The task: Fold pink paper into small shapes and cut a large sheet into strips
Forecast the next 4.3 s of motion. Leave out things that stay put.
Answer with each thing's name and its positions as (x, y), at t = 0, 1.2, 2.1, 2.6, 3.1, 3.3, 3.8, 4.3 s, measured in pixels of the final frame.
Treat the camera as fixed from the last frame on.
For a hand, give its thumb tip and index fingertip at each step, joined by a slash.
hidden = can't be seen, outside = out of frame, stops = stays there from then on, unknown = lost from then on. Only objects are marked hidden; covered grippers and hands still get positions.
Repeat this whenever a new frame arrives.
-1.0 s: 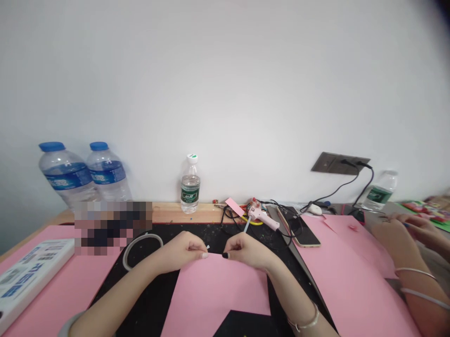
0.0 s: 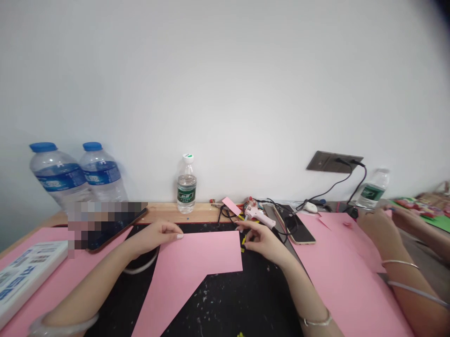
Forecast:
pink paper sheet with pointed end: hidden (197, 250) (196, 250) (185, 263) (192, 277) (194, 281) (185, 297) (193, 299)
right hand: (247, 244)/(238, 224) (241, 227)/(245, 221) (235, 237)/(236, 222) (239, 235)/(238, 237) (234, 244)/(237, 253) (233, 247)/(236, 255) (214, 260)/(211, 261) (211, 263)/(207, 268)

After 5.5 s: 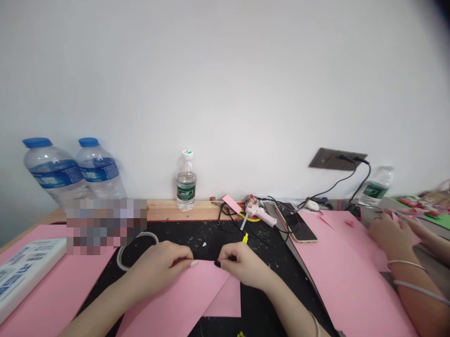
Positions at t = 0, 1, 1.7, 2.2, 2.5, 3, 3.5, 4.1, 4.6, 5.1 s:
pink paper sheet with pointed end: (186, 297) (179, 291) (178, 288) (192, 274) (198, 261) (196, 261) (195, 254) (203, 240) (204, 231) (195, 219)
left hand: (193, 259)/(188, 272) (183, 256)/(172, 268) (184, 256)/(176, 268) (178, 241)/(172, 252) (166, 230)/(164, 238) (177, 258)/(189, 229) unknown
right hand: (223, 264)/(220, 271) (225, 252)/(225, 255) (221, 252)/(224, 260) (235, 238)/(239, 245) (245, 229)/(249, 237) (244, 230)/(242, 228) (238, 242)/(237, 236) (244, 228)/(241, 212) (242, 244)/(239, 219) (242, 233)/(234, 229)

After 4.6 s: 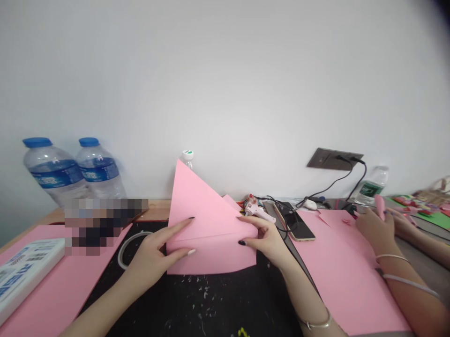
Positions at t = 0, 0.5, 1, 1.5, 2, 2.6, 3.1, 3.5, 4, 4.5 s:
pink paper sheet with pointed end: (205, 229) (197, 218) (197, 232) (195, 236) (192, 234) (184, 225) (187, 232) (197, 225) (206, 225) (203, 239)
left hand: (190, 246)/(189, 219) (181, 239)/(188, 233) (193, 246)/(202, 241) (201, 257)/(209, 256) (193, 249)/(205, 247) (179, 242)/(192, 238) (191, 250)/(202, 245) (177, 237)/(188, 236) (151, 219)/(159, 215) (170, 243)/(183, 220)
right hand: (242, 242)/(240, 217) (242, 231)/(235, 227) (233, 240)/(224, 239) (219, 254)/(210, 255) (230, 244)/(219, 243) (248, 228)/(242, 216) (233, 243)/(223, 241) (245, 232)/(236, 230) (258, 221)/(251, 218) (249, 224)/(245, 218)

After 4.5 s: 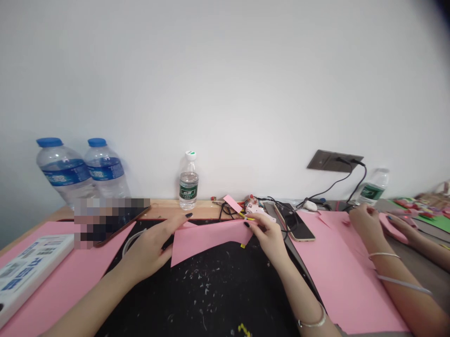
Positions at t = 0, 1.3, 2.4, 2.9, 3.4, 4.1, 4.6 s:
pink paper sheet with pointed end: (205, 237) (205, 222) (203, 229) (194, 231) (194, 231) (191, 226) (200, 230)
left hand: (173, 240)/(186, 218) (178, 229)/(176, 203) (185, 235)/(189, 237) (199, 246)/(205, 245) (205, 252)/(211, 250) (192, 240)/(199, 240) (192, 241)/(199, 243)
right hand: (250, 222)/(246, 217) (246, 222)/(246, 219) (235, 237)/(229, 226) (224, 245)/(215, 245) (216, 250)/(208, 251) (250, 225)/(244, 222) (236, 238)/(228, 237)

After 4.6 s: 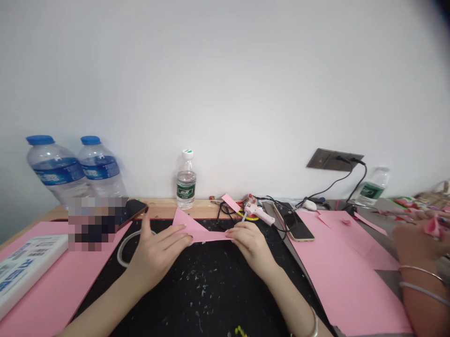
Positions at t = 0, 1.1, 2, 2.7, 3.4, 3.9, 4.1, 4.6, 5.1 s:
pink paper sheet with pointed end: (195, 230) (203, 220) (208, 262) (198, 280) (197, 282) (196, 282) (194, 282) (199, 281) (198, 271)
left hand: (186, 242)/(195, 243) (169, 218)/(171, 227) unknown
right hand: (232, 239)/(224, 237) (242, 224)/(209, 248) (227, 238)/(224, 232) (220, 253)/(218, 244) (225, 233)/(223, 234) (226, 236)/(226, 241) (226, 239)/(226, 244) (226, 241)/(230, 253) (226, 237)/(229, 244)

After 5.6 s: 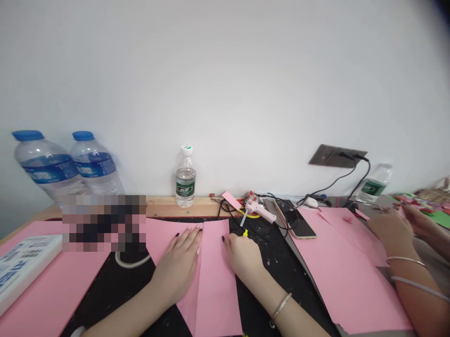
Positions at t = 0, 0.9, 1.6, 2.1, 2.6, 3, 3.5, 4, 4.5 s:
pink paper sheet with pointed end: (199, 270) (199, 268) (199, 247) (199, 250) (199, 248) (189, 238) (182, 236) (182, 235) (173, 227)
rectangular pink paper strip: hidden hidden hidden hidden hidden hidden (221, 259) (230, 237) (209, 252)
left hand: (198, 251)/(204, 233) (196, 251)/(203, 233) (197, 250)/(203, 233) (195, 251)/(202, 233) (195, 251)/(201, 233) (195, 252)/(202, 234) (193, 253)/(201, 234) (195, 253)/(201, 235) (198, 242)/(205, 242)
right hand: (228, 238)/(230, 245) (229, 243)/(233, 256) (227, 238)/(230, 247) (229, 244)/(230, 254) (228, 256)/(235, 268) (231, 258)/(237, 271) (234, 259)/(246, 271) (238, 239)/(247, 253) (220, 252)/(223, 262)

